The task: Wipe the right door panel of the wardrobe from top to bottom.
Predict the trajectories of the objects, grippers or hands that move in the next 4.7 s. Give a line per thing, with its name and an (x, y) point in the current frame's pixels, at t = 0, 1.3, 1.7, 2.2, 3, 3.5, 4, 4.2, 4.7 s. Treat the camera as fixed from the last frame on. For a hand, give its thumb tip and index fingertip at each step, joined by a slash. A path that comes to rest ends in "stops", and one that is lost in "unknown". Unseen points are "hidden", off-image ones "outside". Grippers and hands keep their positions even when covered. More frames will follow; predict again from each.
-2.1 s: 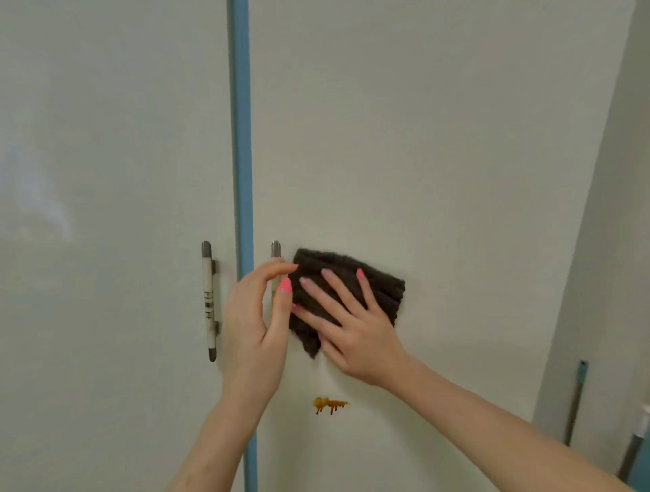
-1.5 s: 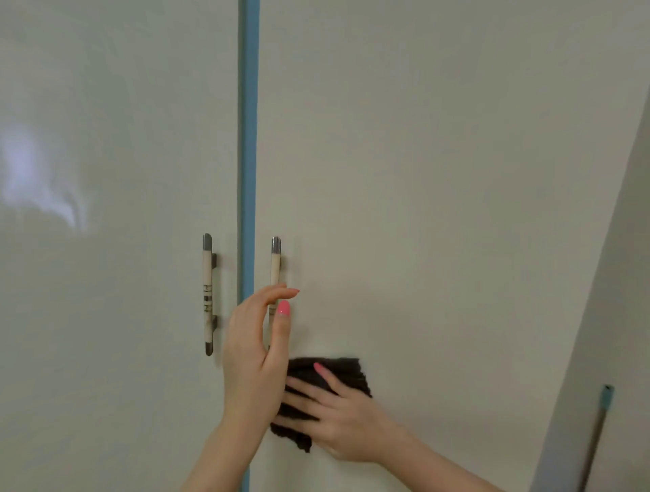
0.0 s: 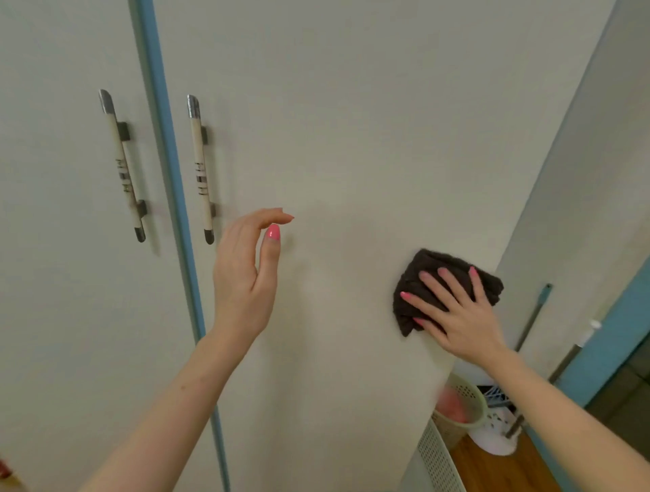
dark brown cloth: (443, 290) (415, 290) (286, 322) (270, 388) (431, 367) (413, 393) (298, 408) (266, 425) (256, 437)
left hand: (266, 225)/(289, 214) (250, 385)/(265, 366) (215, 404)/(229, 383) (203, 417)/(216, 394) (273, 411)/(284, 392) (280, 420)/(289, 403) (239, 439)/(249, 422) (228, 448)/(239, 429) (233, 453)/(244, 435)
right hand: (414, 310)/(404, 282) (383, 281)/(402, 255) (299, 333)/(266, 331) (278, 405)/(252, 397) (409, 368)/(418, 345) (393, 388)/(401, 371) (286, 419)/(271, 408) (250, 442)/(236, 427) (229, 450)/(221, 436)

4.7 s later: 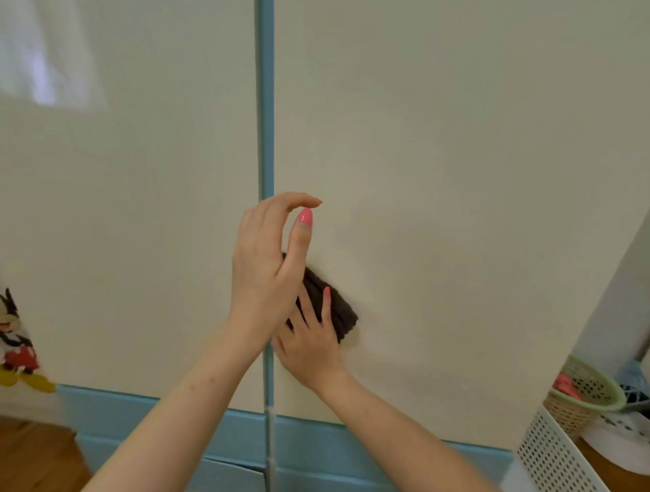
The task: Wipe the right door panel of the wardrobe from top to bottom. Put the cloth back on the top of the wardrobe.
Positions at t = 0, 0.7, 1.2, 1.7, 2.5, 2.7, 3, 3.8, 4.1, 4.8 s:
dark brown cloth: (316, 302) (400, 333) (521, 280) (506, 391) outside outside hidden hidden hidden outside
left hand: (302, 210)/(318, 198) (354, 239)/(369, 227) (399, 241)/(415, 231) (411, 251)/(425, 243) outside unknown
right hand: (278, 317)/(270, 285) (386, 350)/(365, 327) (487, 296)/(484, 263) (536, 409)/(482, 402) outside outside unknown

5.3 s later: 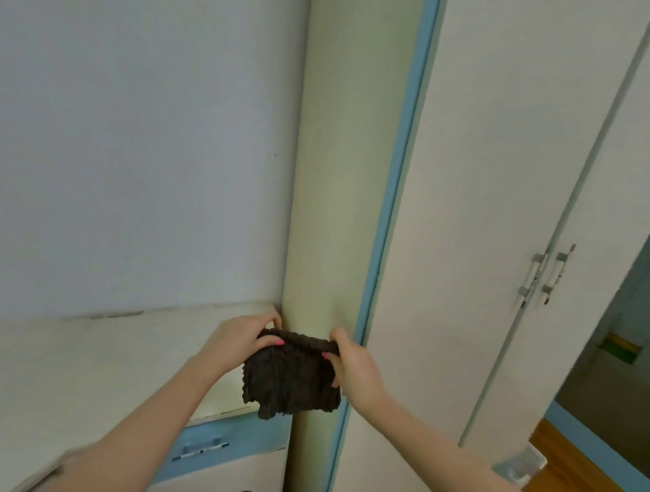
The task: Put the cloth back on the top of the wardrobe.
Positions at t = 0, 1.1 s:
dark brown cloth: (290, 372) (256, 372)
left hand: (284, 337)/(278, 330) (250, 374)/(256, 374)
right hand: (325, 351)/(331, 349) (264, 392)/(266, 380)

